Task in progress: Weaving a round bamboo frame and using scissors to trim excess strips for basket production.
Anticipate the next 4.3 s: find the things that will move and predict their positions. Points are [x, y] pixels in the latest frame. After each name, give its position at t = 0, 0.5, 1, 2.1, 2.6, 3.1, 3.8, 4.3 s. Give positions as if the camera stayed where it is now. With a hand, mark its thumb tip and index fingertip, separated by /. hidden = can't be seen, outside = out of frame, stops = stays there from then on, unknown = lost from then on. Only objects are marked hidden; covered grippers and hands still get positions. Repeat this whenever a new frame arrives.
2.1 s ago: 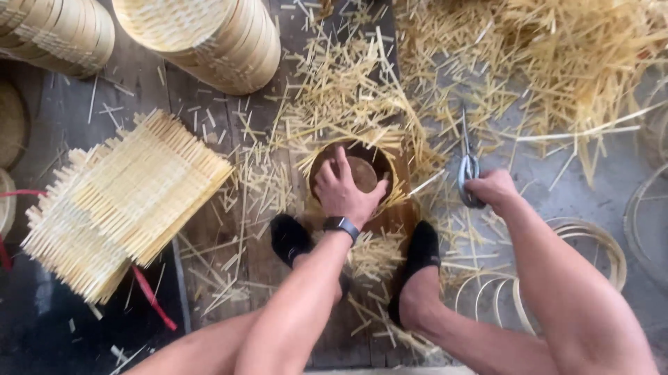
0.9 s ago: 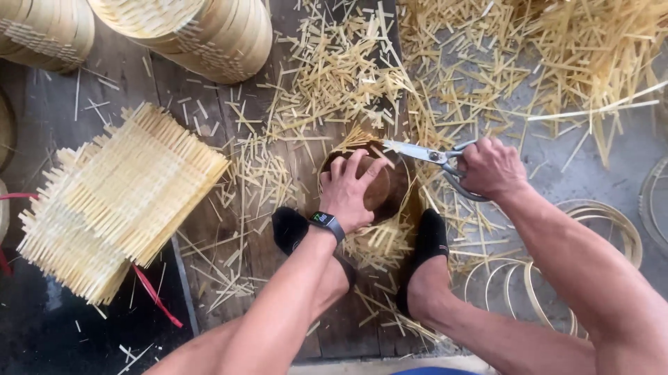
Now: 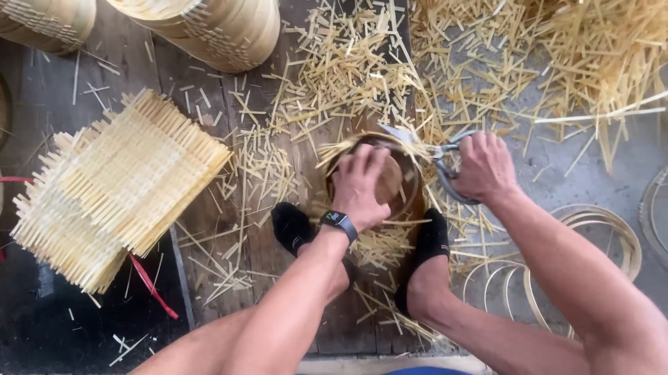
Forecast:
metal scissors: [433, 152] [425, 144] [430, 150] [421, 146] [424, 148] [424, 147] [494, 132] [494, 132]
round dark wooden mold: [373, 176] [371, 173] [363, 174] [366, 174] [363, 180] [367, 181] [374, 197] [384, 199]
round woven bamboo tray: [373, 176] [371, 173] [363, 173] [366, 174] [363, 180] [367, 181] [374, 193] [384, 196]
left hand: [379, 202]/[377, 147] [393, 196]/[376, 141] [381, 200]/[373, 143] [384, 201]/[386, 154] [362, 215]/[391, 167] [368, 220]/[395, 186] [376, 141]/[373, 146] [394, 143]/[386, 141]
right hand: [441, 164]/[467, 153] [439, 160]/[461, 142] [459, 156]/[468, 151] [442, 161]/[455, 146] [444, 158]/[461, 148] [441, 163]/[459, 146] [412, 174]/[417, 172] [417, 176]/[424, 178]

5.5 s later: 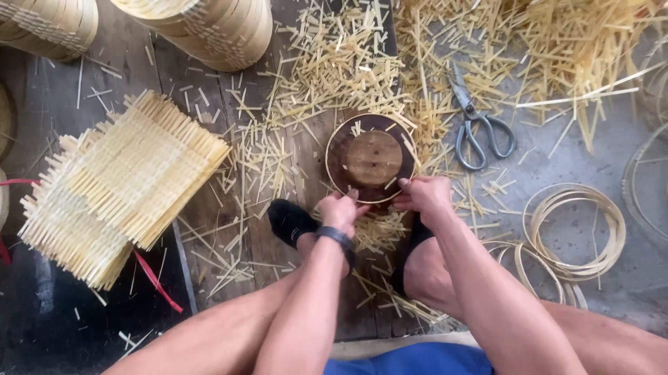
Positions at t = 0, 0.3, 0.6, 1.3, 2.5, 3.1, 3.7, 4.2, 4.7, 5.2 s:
round dark wooden mold: [372, 158] [370, 166] [375, 167] [448, 157] [447, 156] [352, 147] [351, 164] [351, 159] [352, 161] hidden
round woven bamboo tray: [371, 158] [350, 161] [364, 141] [338, 163] outside outside outside outside stops
woven bamboo mat: [148, 170] [148, 170] [148, 170] [148, 170] [148, 170] [148, 170] [148, 170] [148, 170] [142, 172] [341, 167]
left hand: [353, 191]/[355, 189] [335, 163]/[334, 145] [335, 156]/[341, 143] [382, 191]/[364, 163] [162, 29]/[177, 2] [304, 144]/[312, 146] [176, 8]/outside [173, 41]/outside [165, 188]/[168, 188] [341, 203]/[329, 214]
right hand: [403, 181]/[402, 186] [355, 197]/[391, 129] [364, 156]/[391, 155] [433, 161]/[477, 135] [429, 159]/[476, 135] [402, 133]/[398, 139] [383, 162]/[390, 152] [385, 158]/[386, 158] [385, 161]/[390, 164] [413, 148]/[396, 150]

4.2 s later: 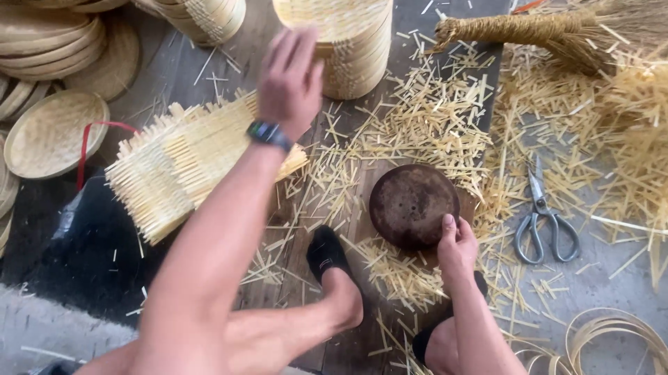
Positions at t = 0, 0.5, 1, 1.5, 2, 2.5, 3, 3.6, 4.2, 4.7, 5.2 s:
woven bamboo mat: [224, 151] [231, 154] [412, 211] [405, 212] [404, 204] [421, 215] stops
thin bamboo ring: hidden hidden hidden hidden [626, 368] [621, 204] [476, 191] [458, 333] [458, 307] [452, 226] [440, 224]
left hand: [321, 65]/[314, 28] [247, 175]/[249, 175] [404, 243]/[389, 249] [365, 206]/[360, 201] [372, 204]/[367, 195] [405, 157]/[401, 150] [400, 155]/[417, 151] [432, 188]/[434, 248] [439, 191]/[460, 243] [404, 173]/[398, 198] [397, 174]/[392, 193]
right hand: [448, 216]/[446, 216] [447, 219]/[447, 223] [484, 217]/[464, 213] [444, 226]/[451, 217] [563, 324]/[630, 348] outside [513, 239]/[512, 232] [444, 263]/[441, 256] [468, 239]/[474, 223] [538, 206]/[530, 233] [519, 201]/[502, 223]

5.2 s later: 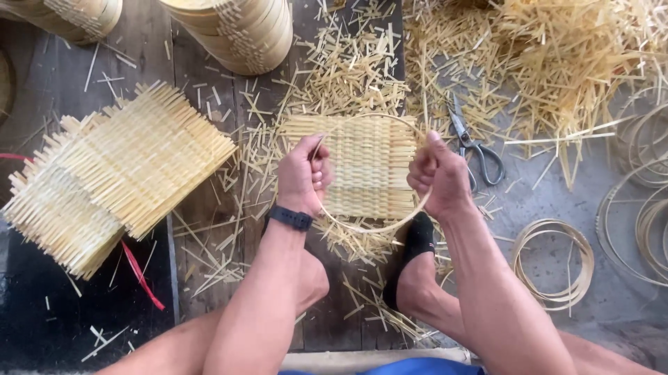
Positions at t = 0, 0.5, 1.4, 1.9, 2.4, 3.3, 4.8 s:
metal scissors: [466, 141] [466, 141] [466, 141] [466, 141] [466, 141] [466, 141] [459, 175]
woven bamboo mat: [353, 167] [353, 167] [353, 167] [353, 167] [363, 144] [362, 160] [374, 158]
thin bamboo ring: [371, 173] [353, 174] [355, 177] [354, 180] [364, 156] [362, 170] [365, 164]
left hand: [318, 133]/[317, 153] [309, 166]/[305, 164] [314, 179]/[308, 175] [312, 183]/[306, 181] [348, 122]/[353, 116] [353, 131]/[358, 129] [391, 178]/[370, 133]
right hand: [435, 132]/[425, 157] [393, 164]/[397, 154] [395, 163]/[401, 156] [396, 166]/[399, 160] [333, 212]/[330, 165] [368, 134]/[368, 122] [459, 193]/[461, 191]

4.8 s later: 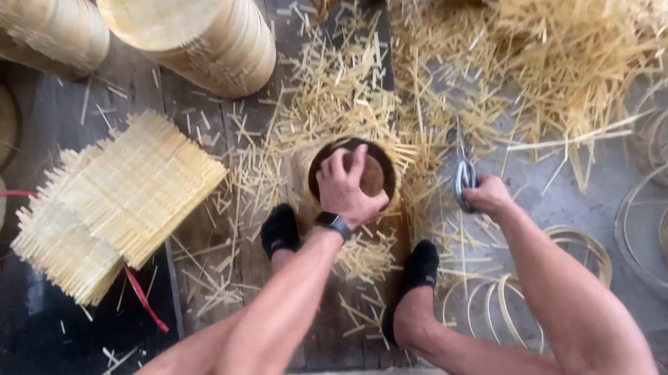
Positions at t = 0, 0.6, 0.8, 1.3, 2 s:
metal scissors: [464, 172] [412, 198] [426, 193] [426, 180] [432, 172]
round dark wooden mold: [352, 175] [351, 189] stops
woven bamboo mat: [354, 172] [351, 187] stops
thin bamboo ring: [352, 174] [351, 189] stops
left hand: [382, 186]/[355, 142] [379, 203]/[340, 160] [380, 211]/[351, 160] [372, 217]/[362, 170] [380, 221]/[363, 166]
right hand: [463, 192]/[466, 190] [400, 210]/[410, 224] [423, 212]/[444, 203] [432, 194]/[451, 180] [445, 178]/[460, 174]

